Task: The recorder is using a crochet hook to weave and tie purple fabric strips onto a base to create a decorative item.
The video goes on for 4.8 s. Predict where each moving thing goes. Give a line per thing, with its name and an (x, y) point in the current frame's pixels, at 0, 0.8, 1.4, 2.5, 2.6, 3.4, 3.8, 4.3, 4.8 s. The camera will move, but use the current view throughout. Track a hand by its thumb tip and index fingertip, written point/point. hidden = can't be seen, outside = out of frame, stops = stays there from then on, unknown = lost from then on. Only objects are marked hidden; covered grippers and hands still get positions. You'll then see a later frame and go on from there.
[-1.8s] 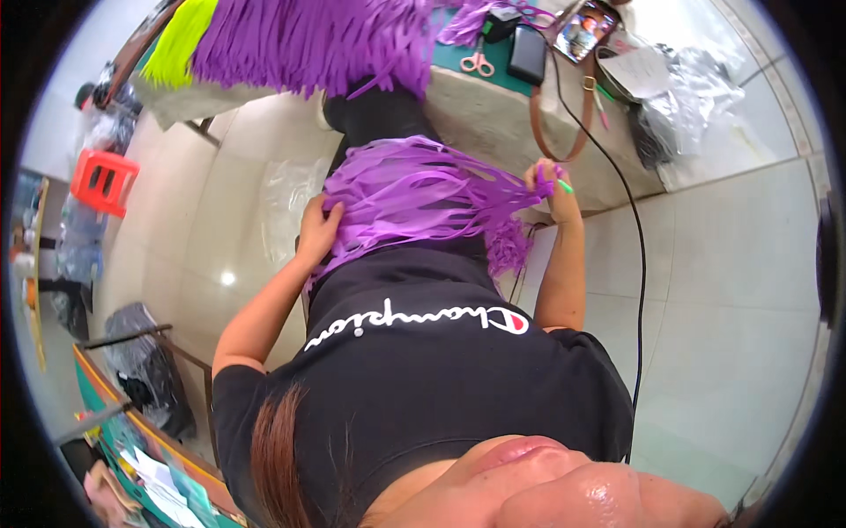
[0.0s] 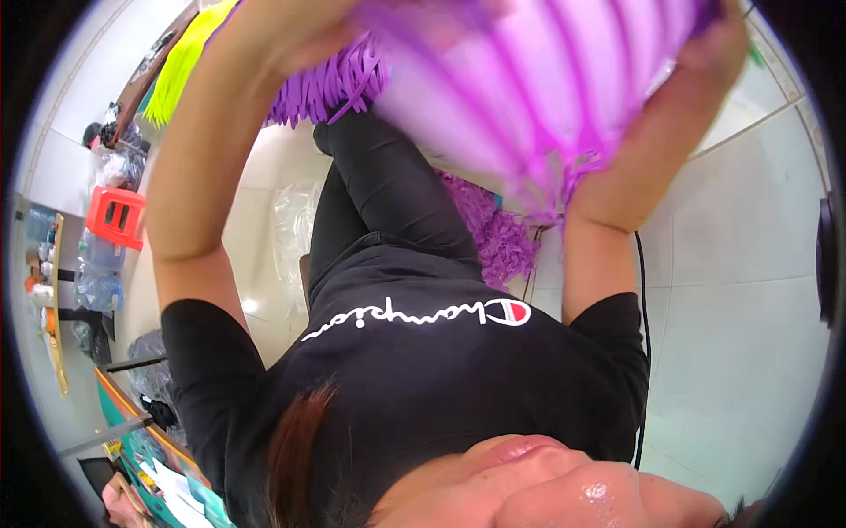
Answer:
purple fringed fabric piece: (522, 86) (401, 185) (396, 176) (446, 162) (488, 142) (421, 183) (411, 188) (402, 199) (396, 203)
green-handled crochet hook: (755, 55) (439, 121) (479, 106) (564, 147) (617, 131) (464, 108) (465, 140) (471, 175) (465, 165)
left hand: outside (338, 140)/(361, 125) (358, 167)/(352, 148) (403, 108)/(437, 93) (450, 114)/(458, 102) (405, 169)/(402, 156) (386, 168)/(401, 161) (385, 167)/(377, 157) (393, 171)/(389, 159)

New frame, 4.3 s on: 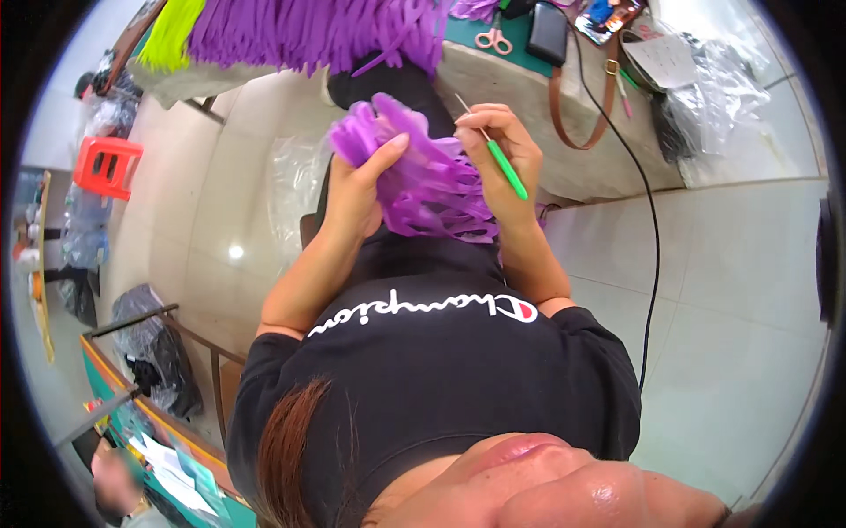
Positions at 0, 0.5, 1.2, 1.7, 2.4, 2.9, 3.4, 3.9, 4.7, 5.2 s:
purple fringed fabric piece: (416, 172) (410, 177) (429, 180) (419, 175) (408, 175) (422, 176) (433, 178) (405, 175) (404, 165) (420, 179)
green-handled crochet hook: (500, 158) (494, 147) (551, 90) (509, 156) (477, 189) (524, 145) (586, 170) (699, 195) (504, 182) (553, 142)
purple fabric scrap strip: hidden hidden hidden hidden hidden hidden (504, 148) (612, 168) (557, 168) (515, 170)
left hand: (401, 134)/(393, 121) (411, 141)/(406, 126) (419, 150)/(414, 144) (407, 136)/(413, 133) (407, 136)/(406, 131) (413, 133)/(413, 133) (405, 130)/(397, 98) (352, 122)/(351, 115) (415, 144)/(367, 92) (421, 160)/(420, 145)
right hand: (473, 132)/(468, 125) (461, 136)/(456, 131) (518, 69)/(521, 66) (463, 139)/(464, 131) (438, 161)/(440, 154) (464, 148)/(464, 147) (531, 161)/(553, 164) (712, 130)/(691, 133) (479, 147)/(460, 178) (540, 121)/(521, 146)

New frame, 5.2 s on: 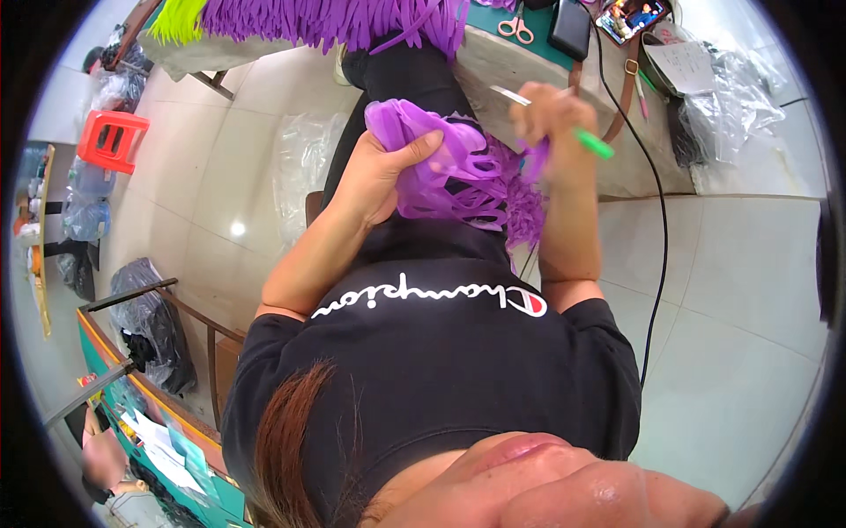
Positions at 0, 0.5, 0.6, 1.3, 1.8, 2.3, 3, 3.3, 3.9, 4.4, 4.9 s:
green-handled crochet hook: (576, 133) (511, 146) (507, 147) (534, 154) (549, 129) (547, 151) (549, 156) (528, 151) (524, 154) (521, 149) (563, 117)
purple fabric scrap strip: (535, 158) (528, 163) (527, 164) (517, 171) (506, 137) (522, 168) (525, 170) (515, 173) (485, 186) (480, 177) (506, 115)
left hand: (439, 141)/(437, 126) (458, 151)/(464, 137) (458, 149)/(464, 138) (450, 142)/(440, 118) (456, 156)/(454, 142) (447, 142)/(448, 129) (448, 152)/(445, 141) (446, 139)/(447, 127) (415, 117)/(423, 110) (414, 123)/(421, 108) (450, 151)/(448, 136)
right hand: (566, 111)/(543, 135) (457, 128)/(495, 137) (450, 133)/(491, 139) (547, 115)/(507, 165) (519, 90)/(512, 132) (537, 110)/(520, 166) (533, 120)/(518, 172) (484, 133)/(511, 150) (531, 119)/(480, 162) (504, 107)/(474, 158) (548, 64)/(518, 95)

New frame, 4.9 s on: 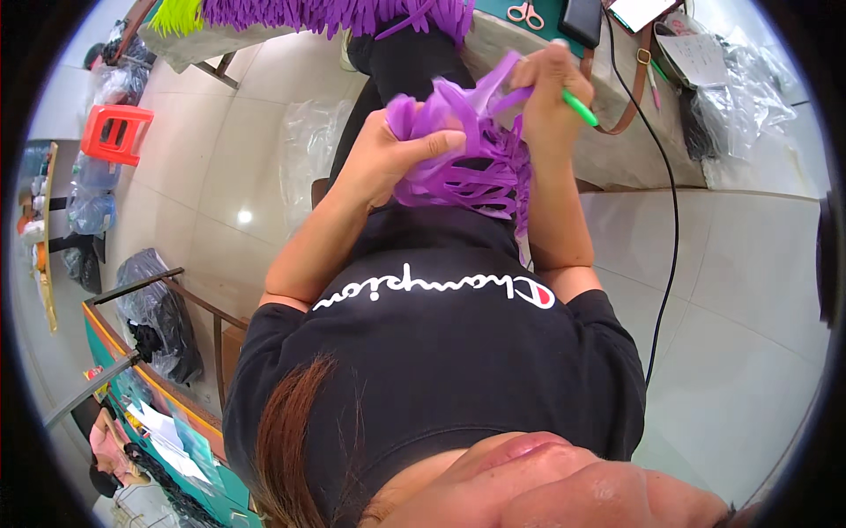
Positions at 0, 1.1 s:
purple fringed fabric piece: (456, 148) (468, 196)
green-handled crochet hook: (572, 103) (587, 50)
purple fabric scrap strip: (513, 100) (542, 100)
left hand: (455, 137)/(453, 121) (467, 239)/(465, 222)
right hand: (557, 49)/(526, 81) (558, 20)/(546, 27)

